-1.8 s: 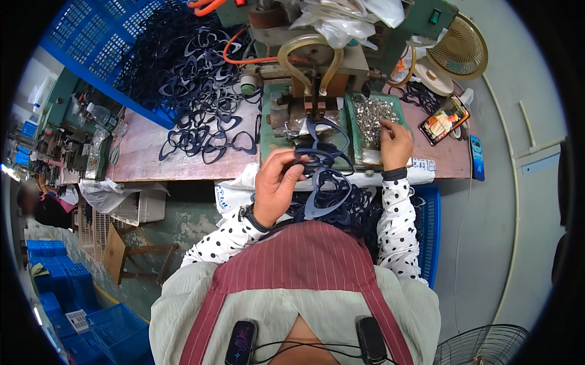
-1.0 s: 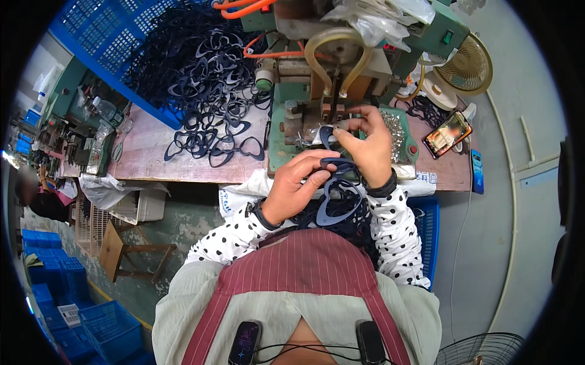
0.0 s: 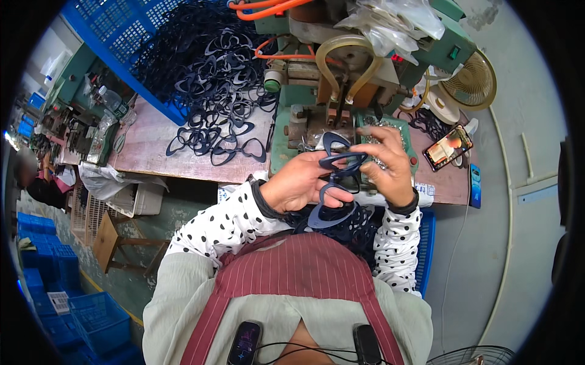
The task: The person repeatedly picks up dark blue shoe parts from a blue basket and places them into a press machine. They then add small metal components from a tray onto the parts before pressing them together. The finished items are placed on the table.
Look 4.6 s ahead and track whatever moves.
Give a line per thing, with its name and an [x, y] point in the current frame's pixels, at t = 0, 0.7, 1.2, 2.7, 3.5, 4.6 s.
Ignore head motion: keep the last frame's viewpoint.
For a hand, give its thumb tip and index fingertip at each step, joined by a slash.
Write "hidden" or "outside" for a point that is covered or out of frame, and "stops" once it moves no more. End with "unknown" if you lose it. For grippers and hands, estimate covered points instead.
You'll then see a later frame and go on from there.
dark blue glasses-shaped frame: hidden hidden hidden [277, 115] [337, 180] [342, 182]
left hand: [335, 161]/[347, 161] [342, 165]/[348, 162] [271, 123]/[260, 127] [272, 107]/[273, 100] [335, 199]/[353, 200] [198, 131]/[195, 135]
right hand: [359, 163]/[358, 145] [391, 156]/[395, 155] [401, 149]/[402, 148] [335, 133]/[355, 116] [398, 140]/[404, 133] [398, 149]/[398, 145]

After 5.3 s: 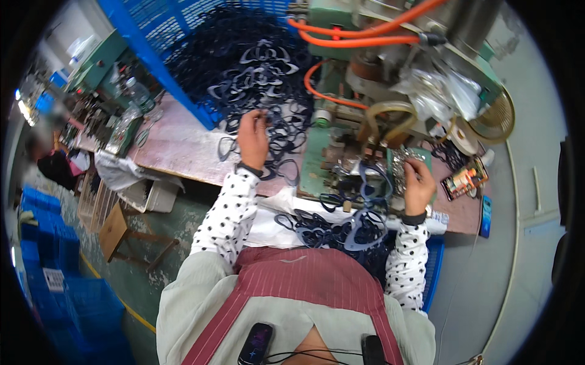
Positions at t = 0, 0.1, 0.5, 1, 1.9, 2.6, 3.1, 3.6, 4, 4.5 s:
dark blue glasses-shaped frame: [265, 123] [266, 130] [304, 167] [333, 122] [370, 206] [370, 209] [370, 209] [368, 207] hidden hidden
dark blue glasses-shaped frame: hidden hidden hidden hidden hidden hidden [264, 130] [304, 153] [349, 197] [369, 207]
left hand: [262, 119]/[261, 114] [263, 117]/[263, 115] [301, 151]/[307, 151] [324, 111]/[329, 109] [368, 189]/[373, 189] [264, 145]/[273, 145] [262, 125]/[261, 126] [301, 149]/[304, 140] [343, 201]/[363, 194] [361, 212]/[381, 207]
right hand: [407, 165]/[407, 160] [397, 165]/[396, 158] [369, 159]/[386, 144] [372, 159]/[394, 143] [410, 185]/[418, 183] [418, 181]/[420, 179] [406, 174]/[407, 170] [374, 166]/[386, 154] [370, 160]/[389, 145] [412, 189]/[420, 183]

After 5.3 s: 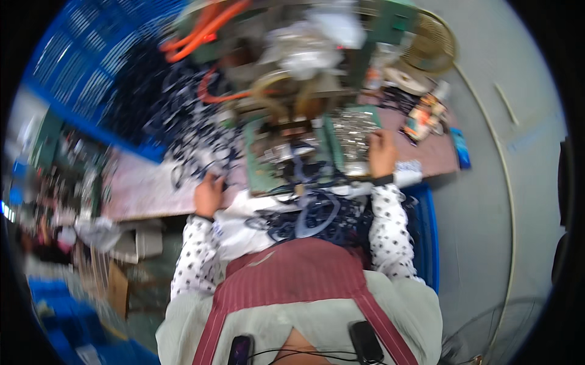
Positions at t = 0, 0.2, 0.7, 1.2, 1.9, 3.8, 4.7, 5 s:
dark blue glasses-shaped frame: hidden hidden [205, 149] [240, 172] [314, 186] [310, 187] hidden hidden
dark blue glasses-shaped frame: hidden hidden hidden hidden hidden [249, 168] [311, 188] [313, 184]
left hand: [219, 179]/[215, 179] [212, 168]/[208, 171] [210, 150]/[196, 136] [242, 162]/[242, 150] [316, 195]/[325, 177] [248, 166]/[250, 150] [309, 191]/[322, 179] [263, 180]/[270, 172]
right hand: [372, 135]/[373, 133] [361, 134]/[361, 132] [326, 143]/[324, 133] [295, 140]/[312, 116] [367, 149]/[375, 140] [299, 139]/[313, 118] [360, 142]/[363, 138] [372, 134]/[374, 132]

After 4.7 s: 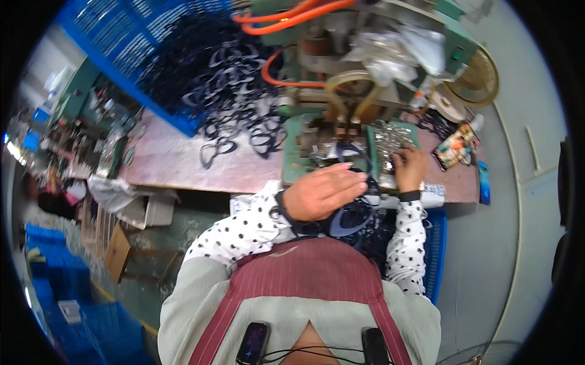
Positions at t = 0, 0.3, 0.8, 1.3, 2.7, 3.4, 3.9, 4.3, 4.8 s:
dark blue glasses-shaped frame: hidden hidden [228, 140] [310, 165] [353, 191] [343, 195] [343, 195] [348, 191] hidden
dark blue glasses-shaped frame: hidden hidden hidden hidden hidden hidden [259, 125] [273, 139] [351, 192]
left hand: [347, 195]/[362, 185] [301, 174]/[310, 167] [239, 146]/[231, 145] [304, 163]/[321, 150] [349, 199]/[370, 192] [268, 136]/[272, 133] [259, 127]/[259, 122] [269, 133]/[270, 123] [347, 197]/[363, 190]
right hand: [395, 156]/[399, 154] [408, 151]/[410, 150] [408, 151]/[411, 148] [380, 142]/[380, 134] [399, 159]/[404, 159] [402, 153]/[406, 150] [387, 145]/[387, 138] [352, 145]/[360, 131] [376, 134]/[391, 118]

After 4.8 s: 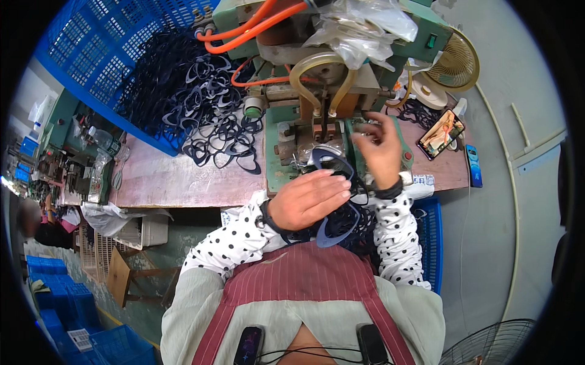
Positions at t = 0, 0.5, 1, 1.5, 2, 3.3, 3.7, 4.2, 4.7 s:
dark blue glasses-shaped frame: hidden hidden hidden [238, 149] [244, 149] [286, 173] [336, 191] [337, 197] [311, 194]
left hand: [331, 201]/[345, 192] [334, 201]/[347, 187] [250, 145]/[245, 134] [241, 160]/[240, 156] [250, 157]/[249, 149] [297, 176]/[303, 155] [335, 204]/[347, 189] [333, 213]/[345, 197] [246, 146]/[240, 138]
right hand: [355, 133]/[368, 115] [379, 157]/[384, 154] [372, 151]/[378, 150] [375, 150]/[378, 148] [374, 140]/[376, 137] [323, 146]/[344, 119] [389, 145]/[395, 136] [383, 147]/[385, 144] [381, 147]/[382, 146]

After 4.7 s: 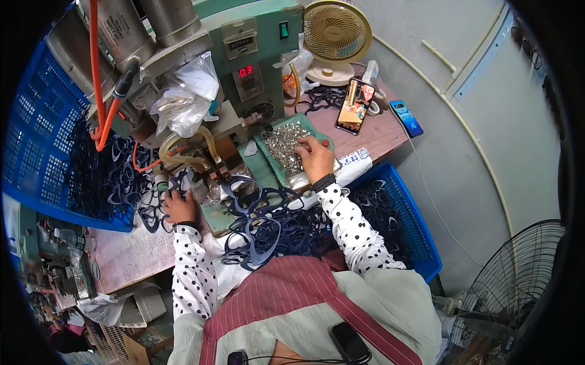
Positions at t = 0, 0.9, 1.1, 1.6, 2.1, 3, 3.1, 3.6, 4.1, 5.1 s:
dark blue glasses-shaped frame: [253, 219] [271, 209] [269, 208] hidden hidden hidden hidden hidden hidden hidden
dark blue glasses-shaped frame: hidden [186, 215] [192, 219] [256, 213] [259, 212] [257, 220] [257, 220] [258, 214] hidden hidden
dark blue glasses-shaped frame: hidden hidden hidden hidden hidden [178, 198] [178, 201] [199, 211] [273, 209] [257, 219]
left hand: [186, 197]/[178, 193] [184, 212]/[180, 204] [191, 213]/[186, 205] [265, 221]/[265, 204] [270, 224]/[269, 206] [177, 205]/[175, 203] [174, 204]/[173, 200] [189, 209]/[185, 201] [263, 221]/[269, 206] [179, 212]/[167, 219]
right hand: [298, 147]/[299, 146] [240, 176]/[247, 154] [230, 175]/[239, 148] [305, 136]/[310, 126] [302, 144]/[305, 141] [287, 148]/[285, 145] [278, 152]/[273, 147] [239, 175]/[245, 152] [271, 140]/[276, 121] [296, 145]/[296, 142]

